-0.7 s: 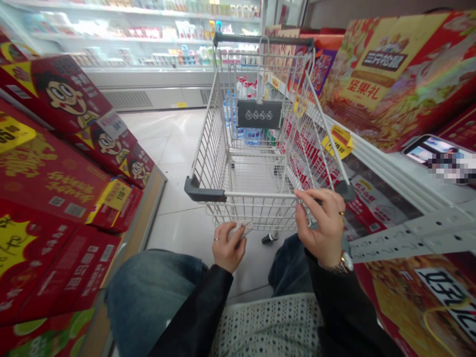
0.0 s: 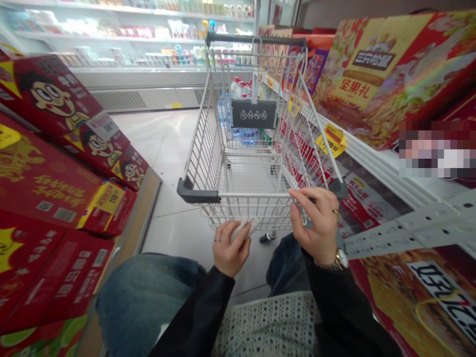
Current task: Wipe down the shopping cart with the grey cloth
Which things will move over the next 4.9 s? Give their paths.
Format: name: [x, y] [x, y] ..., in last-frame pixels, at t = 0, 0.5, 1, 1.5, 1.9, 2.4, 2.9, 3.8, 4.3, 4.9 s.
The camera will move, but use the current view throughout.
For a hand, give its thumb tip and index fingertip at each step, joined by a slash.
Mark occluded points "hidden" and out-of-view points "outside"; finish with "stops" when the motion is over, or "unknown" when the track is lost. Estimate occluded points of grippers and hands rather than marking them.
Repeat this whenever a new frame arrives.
grey cloth: [242, 229] [246, 231] [247, 231] [252, 226] [255, 229] [258, 234] [263, 240] [282, 229] [283, 224] [273, 229]
left hand: [245, 235]/[250, 226] [250, 235]/[256, 227] [250, 236]/[256, 227] [253, 233]/[258, 224] [257, 236]/[263, 227] [259, 237]/[266, 229] [261, 240]/[262, 229] [253, 229]/[251, 213] [250, 224]/[252, 214] [249, 224]/[252, 213]
right hand: [295, 207]/[291, 192] [295, 208]/[289, 189] [300, 206]/[298, 186] [304, 200]/[309, 187] [304, 205]/[301, 190] [306, 210]/[297, 193] [309, 223]/[315, 212] [285, 239]/[291, 223] [283, 231]/[285, 219] [282, 241]/[268, 228]

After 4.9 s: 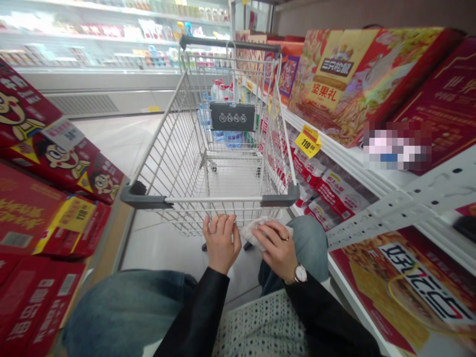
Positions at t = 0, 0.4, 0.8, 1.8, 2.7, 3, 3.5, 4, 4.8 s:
metal wire shopping cart: [225, 154] [224, 155] [223, 155] [222, 154] [219, 154] [219, 155] [215, 157] [214, 157] [205, 161]
grey cloth: [257, 231] [264, 225] [264, 231] [266, 234] [268, 230] [275, 229] [264, 232] [261, 236] [259, 241]
left hand: [234, 228]/[236, 217] [232, 229]/[235, 218] [230, 231]/[234, 219] [230, 230]/[233, 220] [224, 230]/[228, 222] [223, 232]/[227, 223] [219, 233]/[222, 225] [217, 233]/[222, 226] [198, 242]/[202, 234]
right hand: [267, 242]/[252, 230] [270, 235]/[264, 223] [268, 239]/[266, 228] [270, 240]/[270, 229] [273, 243]/[264, 230] [279, 239]/[274, 228] [277, 241]/[266, 228] [272, 249]/[256, 234] [260, 243]/[262, 232]

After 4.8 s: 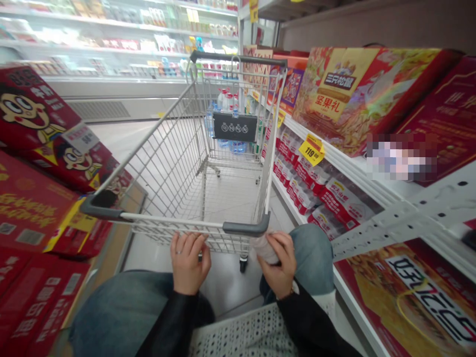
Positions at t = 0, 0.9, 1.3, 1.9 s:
metal wire shopping cart: [214, 167] [193, 166] [180, 172] [162, 180]
grey cloth: [264, 247] [240, 230] [178, 240] [178, 190]
left hand: [204, 245]/[208, 237] [215, 234]/[217, 241] unknown
right hand: [264, 249]/[268, 238] [252, 243]/[246, 222] [195, 246]/[178, 223] [181, 200]/[171, 182]

